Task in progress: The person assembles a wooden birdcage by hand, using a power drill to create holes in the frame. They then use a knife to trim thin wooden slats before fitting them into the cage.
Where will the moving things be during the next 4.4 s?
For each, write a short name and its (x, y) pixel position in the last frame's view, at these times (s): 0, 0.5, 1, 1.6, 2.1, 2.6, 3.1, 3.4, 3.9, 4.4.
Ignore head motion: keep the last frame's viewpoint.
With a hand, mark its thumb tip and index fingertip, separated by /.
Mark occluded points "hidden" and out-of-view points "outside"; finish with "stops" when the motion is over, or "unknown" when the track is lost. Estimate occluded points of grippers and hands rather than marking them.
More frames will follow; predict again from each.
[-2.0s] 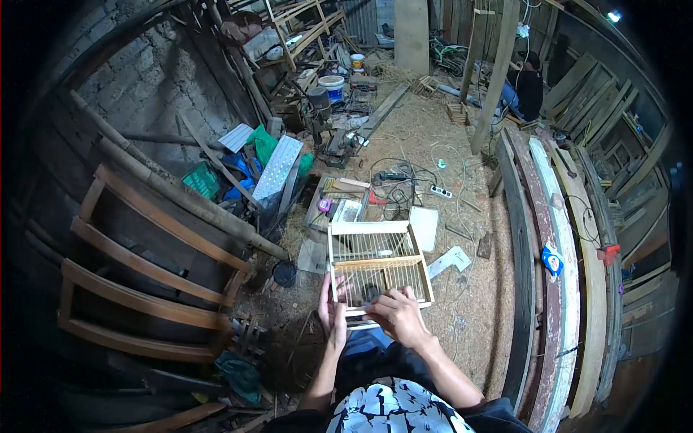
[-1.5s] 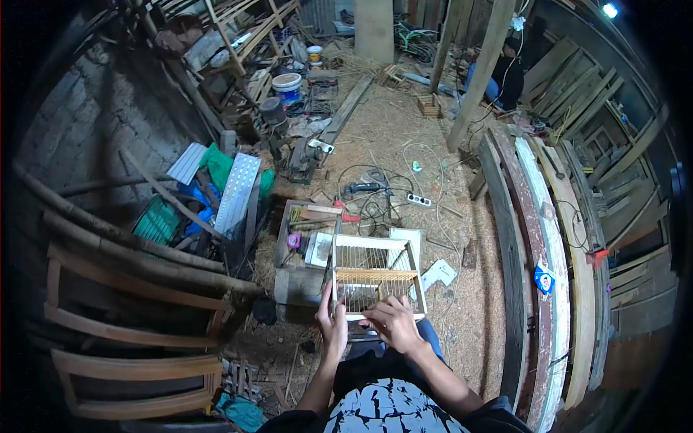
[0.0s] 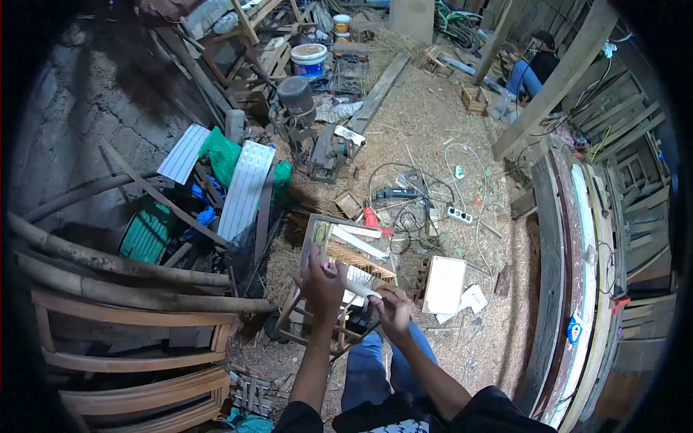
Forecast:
wooden birdcage frame: (336, 294) (331, 268) (331, 268) (329, 262) (330, 266) (335, 264) stops
red power drill: (374, 222) (374, 222) (374, 222) (374, 222) (374, 222) (374, 222) (374, 222) (371, 225) (373, 228) (394, 226)
left hand: (334, 260)/(313, 243) (365, 242)/(348, 220) (370, 232)/(354, 215) (377, 239)/(362, 224) (373, 245)/(361, 233) (401, 203)/(392, 197) (399, 230)/(392, 227) (391, 233)/(385, 230) (389, 230)/(381, 228) (392, 235)/(384, 238)
right hand: (370, 296)/(374, 292) (370, 265)/(372, 266) (381, 242)/(379, 239) (386, 240)/(384, 235) (388, 228)/(387, 222) (408, 199)/(404, 194) (400, 224)/(398, 218) (391, 233)/(385, 223) (386, 236)/(387, 230) (405, 224)/(406, 226)

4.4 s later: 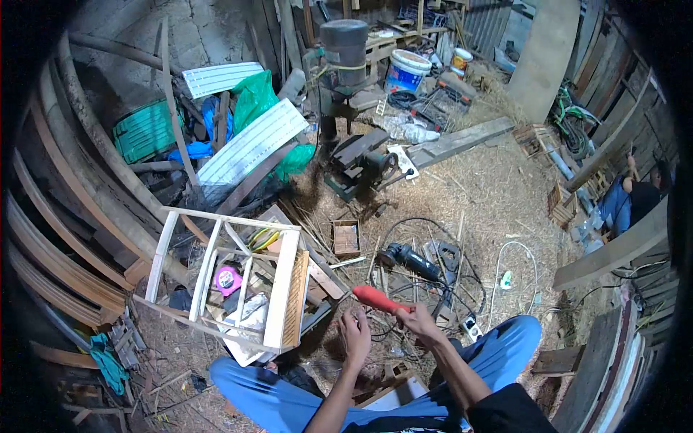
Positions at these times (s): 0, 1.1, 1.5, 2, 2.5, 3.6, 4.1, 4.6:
wooden birdcage frame: (225, 279) (225, 279) (225, 279) (226, 278) (236, 275) (263, 219) stops
red power drill: (379, 300) (375, 318) (387, 298) (375, 287) (379, 299) (405, 309) (405, 317) (410, 314)
left hand: (361, 310)/(349, 305) (397, 373)/(368, 345) (316, 368)/(312, 357) (296, 282)/(271, 268) (270, 312)/(259, 289) (299, 305)/(302, 283) (327, 298)/(314, 281) (330, 301)/(316, 283)
right hand: (392, 307)/(393, 310) (362, 356)/(376, 314) (386, 332)/(386, 296) (388, 314)/(378, 277) (395, 334)/(386, 292) (414, 336)/(412, 303) (416, 348)/(414, 309) (419, 345)/(419, 305)

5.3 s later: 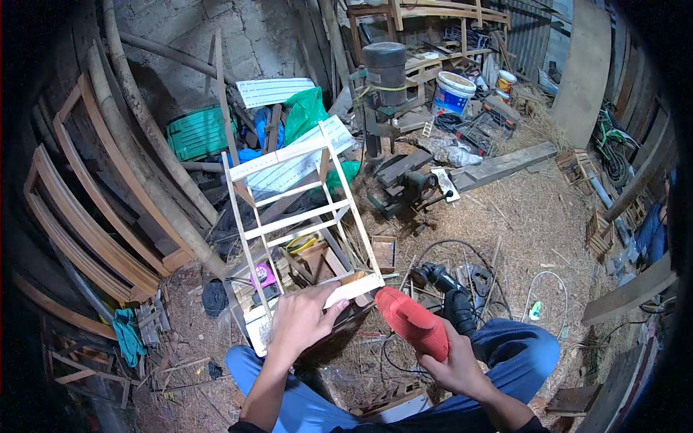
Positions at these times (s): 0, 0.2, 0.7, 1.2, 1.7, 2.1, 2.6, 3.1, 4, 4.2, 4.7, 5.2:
red power drill: (414, 323) (414, 323) (413, 314) (404, 317) (409, 311) (410, 311) (407, 313) (417, 309) (411, 311) (410, 311) (409, 306) (406, 306)
right hand: (419, 354)/(426, 317) (418, 354)/(427, 316) (412, 344)/(422, 304) (403, 349)/(416, 307) (409, 338)/(419, 299) (410, 339)/(420, 302) (404, 344)/(416, 298) (417, 330)/(423, 304) (408, 338)/(418, 299) (406, 339)/(417, 296) (408, 330)/(418, 296) (401, 332)/(413, 296)

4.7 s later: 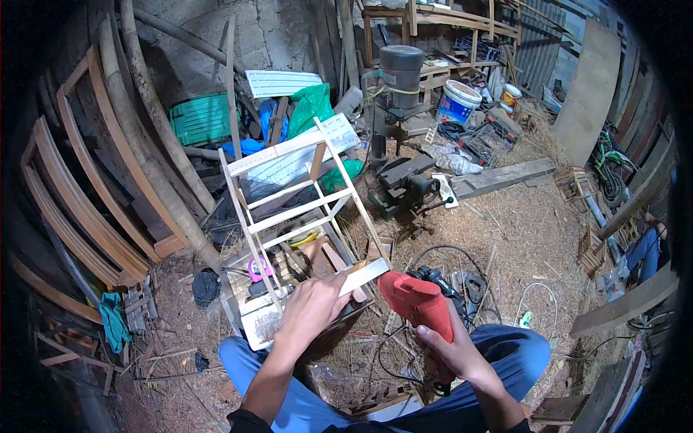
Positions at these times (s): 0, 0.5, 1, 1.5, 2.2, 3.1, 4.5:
left hand: (345, 291)/(339, 282) (345, 292)/(339, 282) (346, 289)/(339, 282) (344, 292)/(339, 281) (360, 287)/(349, 273) (360, 291)/(353, 282) (363, 291)/(353, 280)

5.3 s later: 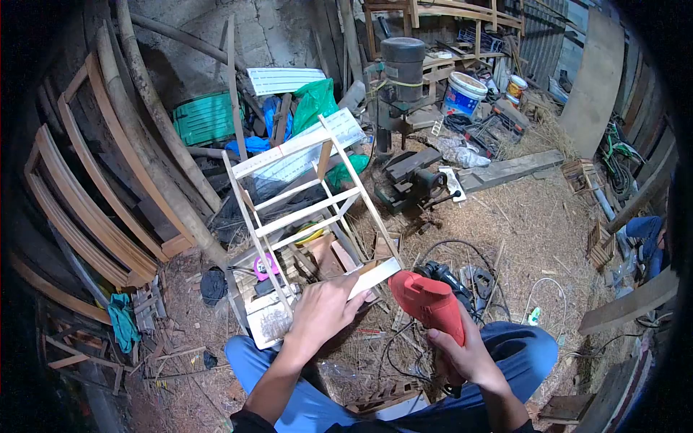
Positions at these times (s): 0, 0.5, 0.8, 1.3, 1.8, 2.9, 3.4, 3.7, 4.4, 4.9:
red power drill: (429, 305) (426, 305) (425, 304) (422, 304) (424, 305) (426, 306) (431, 305) (431, 306) (437, 306) (451, 305)
right hand: (428, 332)/(437, 293) (423, 330)/(434, 291) (424, 331)/(435, 291) (420, 332)/(431, 292) (421, 332)/(431, 296) (424, 333)/(434, 294) (430, 326)/(437, 295) (430, 328)/(437, 294) (441, 331)/(445, 295) (460, 333)/(463, 294)

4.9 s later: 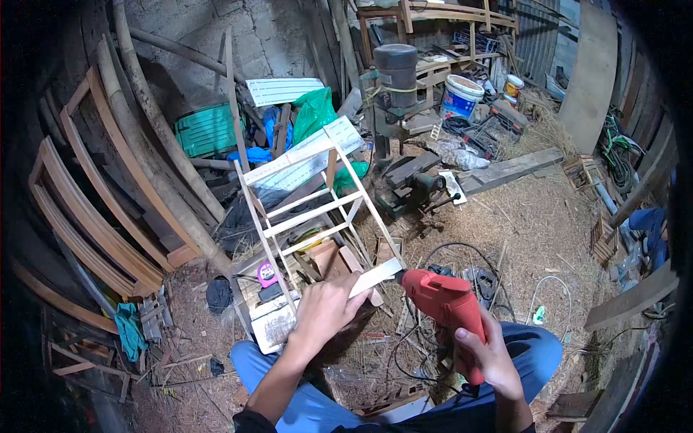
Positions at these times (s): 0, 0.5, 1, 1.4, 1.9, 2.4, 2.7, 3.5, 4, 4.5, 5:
wooden birdcage frame: (318, 220) (308, 242) (284, 269) (289, 309) (299, 308) (306, 310) (312, 302) (273, 260) (281, 263) (284, 267) (290, 272)
red power drill: (446, 304) (469, 285) (437, 261) (409, 245) (396, 248) (405, 249) (416, 249) (450, 268) (387, 292) (390, 287) (392, 283)
left hand: (367, 288)/(356, 280) (310, 240)/(298, 229) (185, 258)/(202, 261) (225, 291)/(253, 293) (241, 302)/(263, 296) (301, 319)/(273, 305) (305, 315)/(297, 315) (242, 263)/(243, 264) (249, 266)/(249, 266) (259, 269)/(256, 267) (264, 274)/(261, 273)
right hand: (455, 332)/(459, 294) (474, 338)/(474, 285) (417, 320)/(463, 259) (348, 334)/(446, 232) (353, 323)/(428, 240) (358, 325)/(438, 248) (367, 321)/(446, 254) (451, 356)/(461, 272) (406, 374)/(404, 291) (408, 361)/(412, 286) (417, 348)/(413, 288)

